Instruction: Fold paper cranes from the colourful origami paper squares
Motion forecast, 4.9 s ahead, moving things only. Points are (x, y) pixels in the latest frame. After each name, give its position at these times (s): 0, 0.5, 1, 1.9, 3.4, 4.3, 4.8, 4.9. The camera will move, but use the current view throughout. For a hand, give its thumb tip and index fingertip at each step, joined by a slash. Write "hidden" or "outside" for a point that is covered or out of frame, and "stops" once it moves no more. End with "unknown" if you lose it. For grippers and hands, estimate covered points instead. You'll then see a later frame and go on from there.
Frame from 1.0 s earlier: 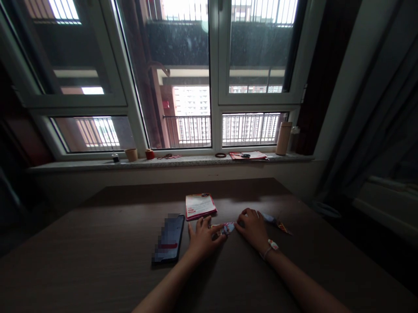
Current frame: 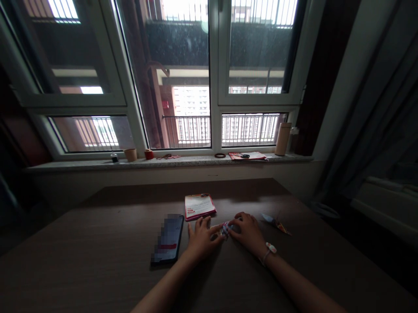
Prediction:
left hand: (223, 238)/(221, 225) (223, 238)/(221, 225) (223, 237)/(221, 226) (225, 238)/(221, 226) (220, 239)/(222, 217) (221, 233)/(224, 225) stops
right hand: (230, 230)/(229, 226) (226, 237)/(229, 225) (232, 229)/(231, 224) (236, 224)/(233, 225) (231, 225)/(230, 226) (228, 228)/(228, 229) stops

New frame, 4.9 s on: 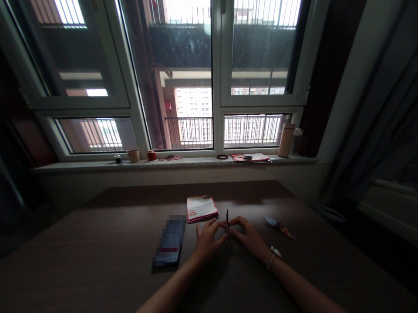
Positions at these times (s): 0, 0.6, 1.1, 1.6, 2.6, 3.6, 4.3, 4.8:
colourful folded origami paper: (227, 223) (228, 223) (228, 224) (229, 225) (230, 225) (227, 236) stops
left hand: (226, 236)/(227, 228) (229, 238)/(227, 226) (229, 239)/(228, 228) (227, 239)/(228, 229) (226, 239)/(228, 228) (220, 237)/(224, 230) (226, 245)/(225, 236) (227, 246)/(226, 237)
right hand: (231, 230)/(231, 226) (231, 230)/(230, 225) (230, 231)/(230, 224) (230, 232)/(230, 223) (231, 232)/(229, 220) (235, 234)/(228, 226) (240, 241)/(227, 237) (239, 243)/(227, 239)

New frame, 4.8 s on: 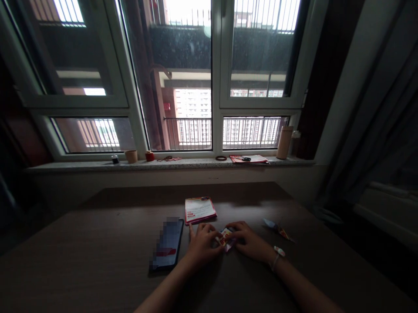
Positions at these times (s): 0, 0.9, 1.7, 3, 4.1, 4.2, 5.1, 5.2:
left hand: (225, 249)/(224, 239) (220, 241)/(221, 238) (213, 237)/(219, 237) (213, 235)/(219, 234) (217, 236)/(216, 238) stops
right hand: (238, 246)/(225, 241) (234, 246)/(224, 238) (231, 249)/(224, 237) (230, 249)/(223, 238) (229, 251)/(223, 238) (229, 252)/(224, 238) (227, 248)/(223, 238) (227, 247)/(223, 237)

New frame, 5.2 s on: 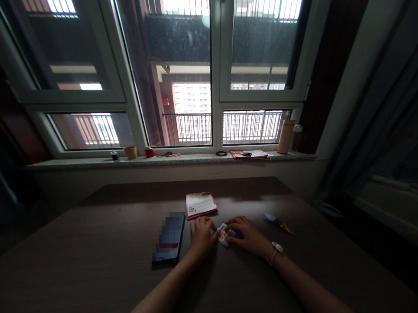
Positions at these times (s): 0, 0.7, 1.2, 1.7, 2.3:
left hand: (217, 231)/(216, 231) (219, 231)/(220, 227) (221, 234)/(222, 230) (221, 237)/(224, 227) (223, 235)/(224, 227)

